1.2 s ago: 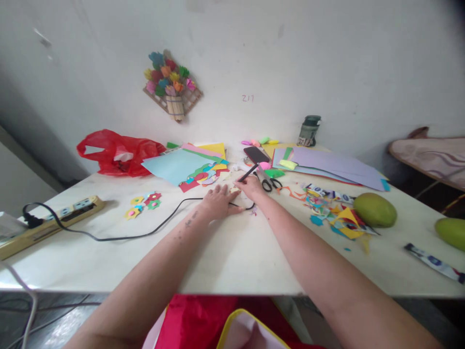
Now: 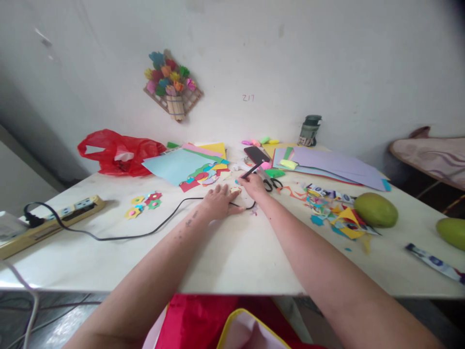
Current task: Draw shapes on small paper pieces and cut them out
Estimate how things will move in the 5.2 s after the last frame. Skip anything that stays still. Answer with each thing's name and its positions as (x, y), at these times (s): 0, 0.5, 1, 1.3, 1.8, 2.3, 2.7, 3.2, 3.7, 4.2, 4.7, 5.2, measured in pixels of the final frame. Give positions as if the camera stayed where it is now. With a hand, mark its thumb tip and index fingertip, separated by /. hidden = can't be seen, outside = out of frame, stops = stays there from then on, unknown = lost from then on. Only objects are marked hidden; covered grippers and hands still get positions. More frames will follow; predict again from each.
right hand: (236, 179)/(236, 180) (231, 183)/(231, 185) (230, 184)/(231, 185) (231, 184)/(232, 185) (232, 183)/(233, 183) (230, 184)/(231, 185) (231, 183)/(232, 184) (232, 183)/(232, 183) (233, 181)/(233, 183) (230, 185)/(231, 186) stops

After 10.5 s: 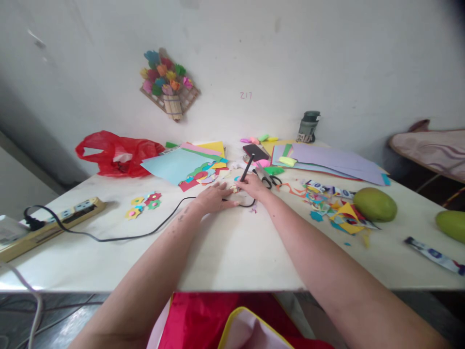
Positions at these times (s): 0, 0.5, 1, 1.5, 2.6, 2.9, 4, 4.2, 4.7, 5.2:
right hand: (235, 183)/(236, 186) (236, 183)/(236, 186) (237, 182)/(237, 186) (232, 182)/(234, 184) (229, 185)/(233, 188) (230, 185)/(233, 187) (232, 185)/(233, 186) (232, 184)/(234, 186) (232, 185)/(234, 187) (240, 174)/(239, 177)

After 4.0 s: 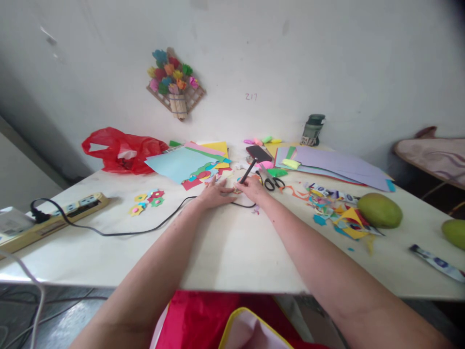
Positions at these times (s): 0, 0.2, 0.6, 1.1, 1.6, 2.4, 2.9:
black pen: (248, 172) (248, 172) (248, 171) (257, 168) (257, 170) (256, 182) (256, 182)
left hand: (237, 200)/(235, 190) (237, 200)/(234, 190) (237, 201)/(234, 191) (236, 199)/(236, 191) (241, 193)/(231, 190) (236, 188)/(232, 189) (235, 184)/(230, 181)
right hand: (235, 185)/(236, 187) (235, 185)/(237, 186) (235, 185)/(237, 187) (243, 175)/(242, 178) (244, 172)/(243, 172) (242, 182)/(240, 180) (242, 182)/(241, 179)

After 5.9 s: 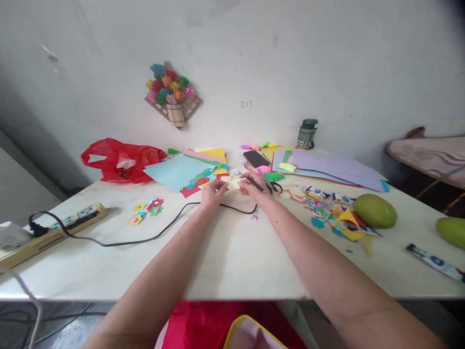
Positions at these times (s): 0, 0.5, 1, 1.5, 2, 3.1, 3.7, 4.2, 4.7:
black pen: (255, 184) (246, 191) (263, 180) (256, 186) (266, 176) (259, 180) (258, 181) (254, 185) (250, 189)
small pale yellow paper piece: (234, 182) (232, 193) stops
left hand: (227, 185)/(227, 188) (199, 191)/(202, 187) (202, 190)/(204, 187) (203, 189)/(206, 184) (206, 189)/(205, 185) (205, 189)/(201, 180) (207, 187)/(206, 184) (204, 178)/(201, 173) (207, 181)/(206, 182)
right hand: (239, 183)/(241, 179) (239, 189)/(235, 186) (256, 176)/(253, 174) (250, 185)/(246, 186) (257, 179)/(253, 180) (253, 174)/(249, 172) (250, 176)/(247, 177) unknown

